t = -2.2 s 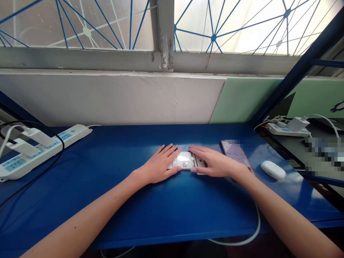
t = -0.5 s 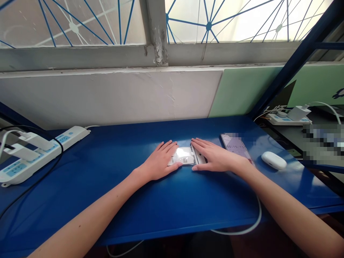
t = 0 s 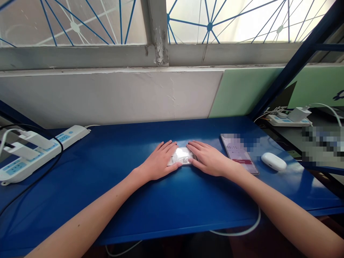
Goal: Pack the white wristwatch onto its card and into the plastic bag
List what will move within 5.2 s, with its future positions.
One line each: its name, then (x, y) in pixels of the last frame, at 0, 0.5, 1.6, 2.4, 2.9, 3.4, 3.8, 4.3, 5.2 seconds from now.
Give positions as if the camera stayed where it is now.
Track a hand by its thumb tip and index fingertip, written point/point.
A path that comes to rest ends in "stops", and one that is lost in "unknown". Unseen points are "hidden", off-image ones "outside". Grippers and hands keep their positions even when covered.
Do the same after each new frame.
white wristwatch: (182, 156) (182, 156) (182, 156) (182, 156) (183, 153) (184, 153) (185, 153) (192, 152) (193, 151)
right hand: (189, 160)/(185, 148) (193, 157)/(187, 148) (195, 150)/(191, 148) (191, 161)/(188, 145) (192, 156)/(188, 152) (190, 159)/(187, 157) (190, 156)/(187, 153) (201, 153)/(197, 152) (197, 156)/(192, 150)

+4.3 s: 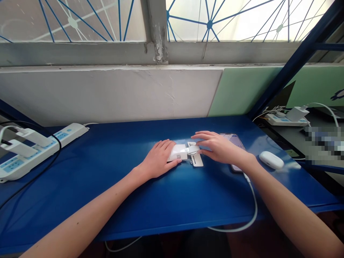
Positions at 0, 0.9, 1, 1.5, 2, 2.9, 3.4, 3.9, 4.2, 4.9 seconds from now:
white wristwatch: (191, 150) (192, 149) (194, 148) (197, 149) (196, 148) (208, 142) (203, 139) (195, 137) (184, 140) (185, 144)
left hand: (181, 160)/(178, 146) (181, 160)/(179, 147) (181, 160)/(179, 147) (181, 161)/(178, 146) (182, 161)/(178, 146) (181, 161)/(178, 147) (181, 161)/(178, 147) (181, 162)/(179, 145) (182, 162)/(181, 146) (193, 145)/(199, 156)
right hand: (199, 151)/(195, 150) (196, 154)/(191, 148) (198, 152)/(193, 146) (198, 152)/(193, 146) (195, 152)/(192, 149) (197, 146)/(202, 143) (202, 129)/(193, 137) (197, 121)/(183, 122) (184, 127)/(173, 124) (188, 126)/(180, 117)

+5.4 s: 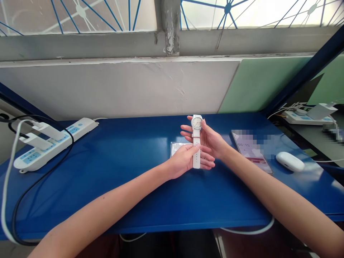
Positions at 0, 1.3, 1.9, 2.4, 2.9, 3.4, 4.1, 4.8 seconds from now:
right hand: (202, 119)/(187, 118) (201, 120)/(189, 120) (198, 125)/(188, 117) (200, 122)/(190, 115) (203, 120)/(189, 121) (208, 117)/(190, 121) (209, 116)/(190, 120) (210, 115)/(190, 119)

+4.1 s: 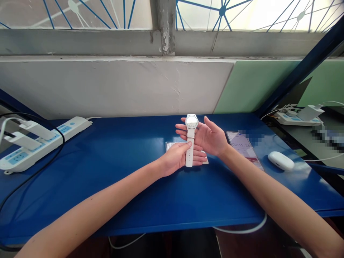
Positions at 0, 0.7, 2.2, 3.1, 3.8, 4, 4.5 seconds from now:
left hand: (194, 142)/(205, 153) (194, 143)/(204, 153) (196, 142)/(204, 150) (196, 141)/(205, 148) (200, 149)/(209, 156) stops
right hand: (202, 117)/(184, 120) (204, 115)/(185, 119) (201, 118)/(187, 119) (197, 118)/(187, 120) (195, 125)/(183, 122) stops

